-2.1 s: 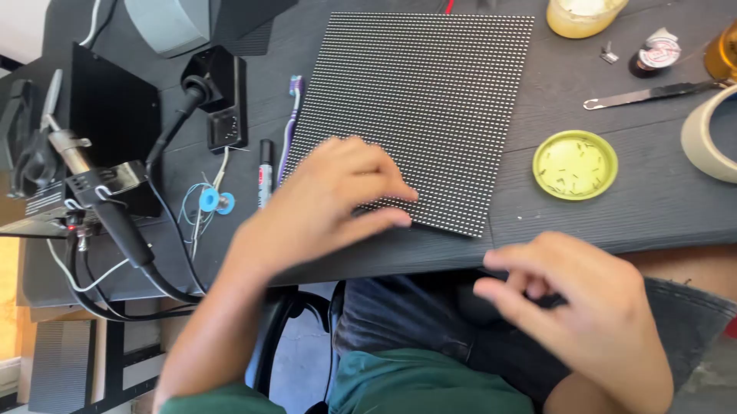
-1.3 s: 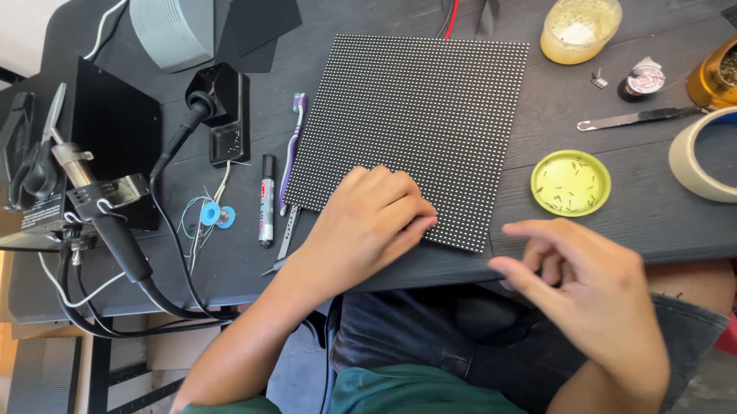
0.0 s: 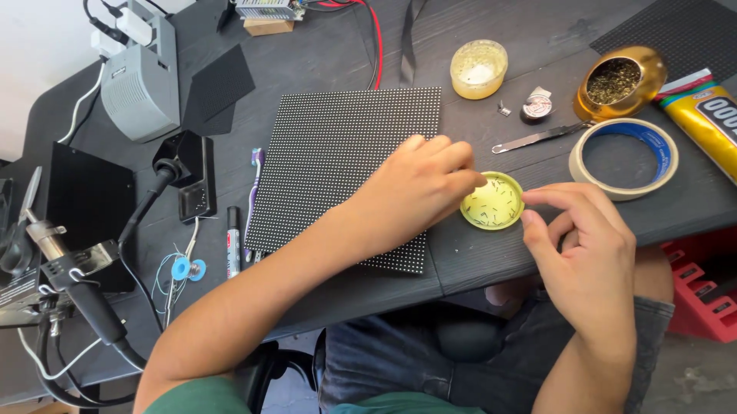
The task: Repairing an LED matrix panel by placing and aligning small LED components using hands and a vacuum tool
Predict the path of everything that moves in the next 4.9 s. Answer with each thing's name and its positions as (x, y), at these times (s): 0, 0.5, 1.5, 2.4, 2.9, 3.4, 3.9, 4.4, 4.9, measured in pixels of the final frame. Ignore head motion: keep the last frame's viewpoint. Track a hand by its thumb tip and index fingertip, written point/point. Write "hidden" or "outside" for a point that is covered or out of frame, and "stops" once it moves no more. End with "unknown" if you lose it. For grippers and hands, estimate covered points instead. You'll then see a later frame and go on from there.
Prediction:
left hand: (468, 192)/(467, 188) (325, 202)/(331, 197) (339, 212)/(334, 210) (365, 212)/(356, 211) (370, 208)/(357, 208) (376, 209)/(365, 210) (394, 208)/(381, 210) (455, 191)/(445, 186) (430, 173)/(426, 169)
right hand: (529, 211)/(523, 202) (437, 258)/(432, 236) (411, 222)/(411, 217) (417, 216)/(410, 214) (416, 214)/(411, 214) (467, 205)/(462, 202) (514, 186)/(505, 178) (523, 195)/(512, 183) (523, 189)/(512, 183)

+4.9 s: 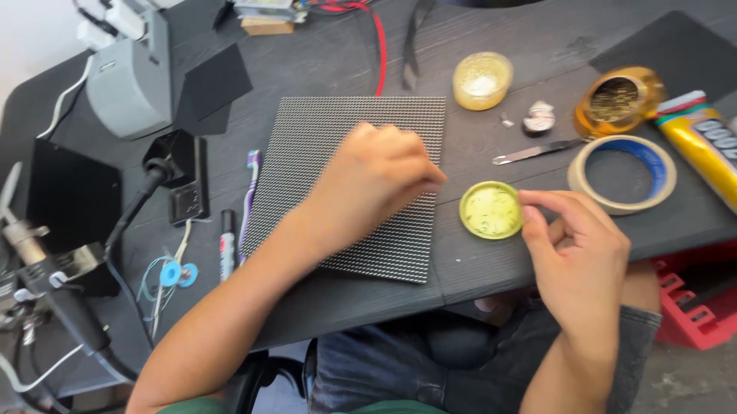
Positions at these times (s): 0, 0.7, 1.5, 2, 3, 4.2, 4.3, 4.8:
left hand: (441, 187)/(437, 183) (334, 200)/(334, 198) (361, 197)/(346, 196) (383, 199)/(370, 199) (408, 202)/(389, 201) (450, 184)/(466, 180) (435, 182)/(432, 175) (426, 205)/(419, 200)
right hand: (531, 206)/(521, 199) (412, 248)/(410, 233) (412, 249)/(409, 237) (413, 250)/(410, 236) (413, 250)/(410, 239) (412, 279)/(409, 247) (411, 279)/(407, 246) (404, 278)/(400, 247)

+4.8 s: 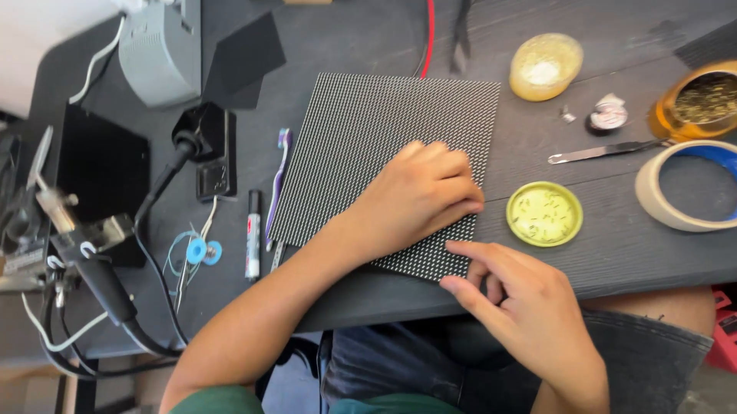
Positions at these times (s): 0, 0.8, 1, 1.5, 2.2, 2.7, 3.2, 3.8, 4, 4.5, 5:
left hand: (481, 207)/(472, 200) (422, 220)/(409, 215) (424, 211)/(398, 222) (428, 216)/(418, 211) (547, 203)/(544, 199) (472, 167)/(475, 158) (481, 169)/(469, 168) (458, 166)/(446, 165) (437, 158)/(424, 158) (441, 168)/(425, 169) (545, 210)/(535, 201)
right hand: (449, 285)/(447, 250) (456, 264)/(454, 257) (454, 265)/(452, 256) (457, 268)/(454, 261) (460, 310)/(470, 309) (457, 295)/(474, 301) (453, 293)/(471, 302) (452, 292)/(470, 301) (453, 293)/(471, 302) stops

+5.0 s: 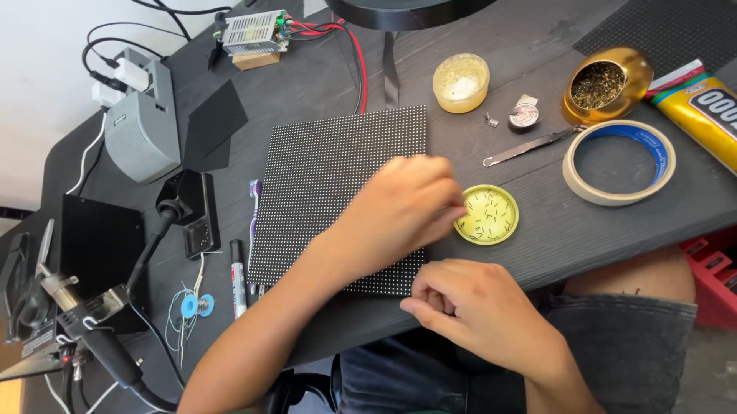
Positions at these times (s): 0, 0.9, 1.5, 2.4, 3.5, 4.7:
left hand: (465, 214)/(455, 207) (318, 199)/(325, 195) (340, 200)/(333, 204) (329, 173)/(332, 185) (296, 234)/(298, 216) (327, 277)/(315, 239)
right hand: (406, 304)/(422, 306) (398, 301)/(417, 309) (399, 301)/(417, 309) (406, 308)/(414, 293) (391, 304)/(399, 274) (421, 300)/(408, 277)

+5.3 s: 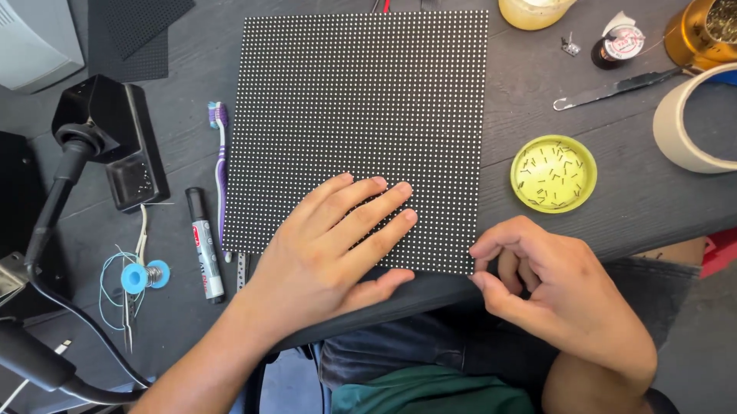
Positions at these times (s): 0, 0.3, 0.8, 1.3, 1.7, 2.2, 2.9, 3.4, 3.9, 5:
black square mesh LED mask: (415, 209) (415, 209) (418, 213) (418, 212) (412, 214) (415, 211) (421, 209) (417, 204) (417, 197) (425, 176)
left hand: (415, 272)/(413, 216) (415, 267)/(413, 220) (415, 270)/(411, 219) (411, 275)/(402, 223) (412, 278)/(389, 233) (412, 280)/(387, 236) (392, 296)/(348, 250) (383, 293)/(327, 242) (381, 285)/(338, 244) (381, 266)/(365, 257)
right hand: (480, 279)/(478, 261) (481, 279)/(482, 265) (471, 283)/(476, 255) (470, 282)/(477, 260) (469, 280)/(474, 263) (470, 284)/(478, 256) (478, 286)/(486, 235) (480, 278)/(487, 230) (480, 275)/(488, 222) (500, 258)/(483, 241)

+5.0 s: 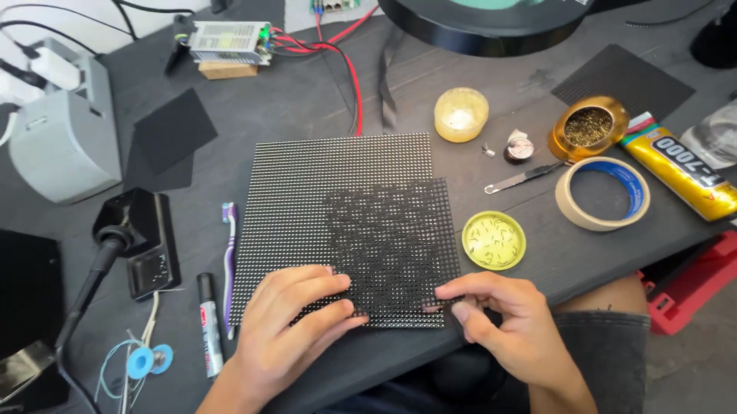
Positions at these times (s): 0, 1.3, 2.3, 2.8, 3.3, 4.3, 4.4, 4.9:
black square mesh LED mask: (391, 247) (231, 180) (172, 146) stops
grey pen-shaped precision screwdriver: hidden (275, 353) (275, 353) (275, 353) (275, 353) outside (200, 337) (275, 139)
left hand: (361, 316)/(348, 307) (184, 220)/(170, 219) (234, 220)/(226, 201) (307, 265)/(282, 209) (256, 305)/(226, 318) outside outside/(223, 393) (297, 147)/(305, 157)
right hand: (456, 307)/(441, 295) (486, 325)/(459, 246) (465, 303)/(454, 278) (427, 302)/(430, 273) (397, 347)/(396, 282) (415, 347)/(405, 298) (420, 351)/(410, 302) (436, 355)/(419, 304)

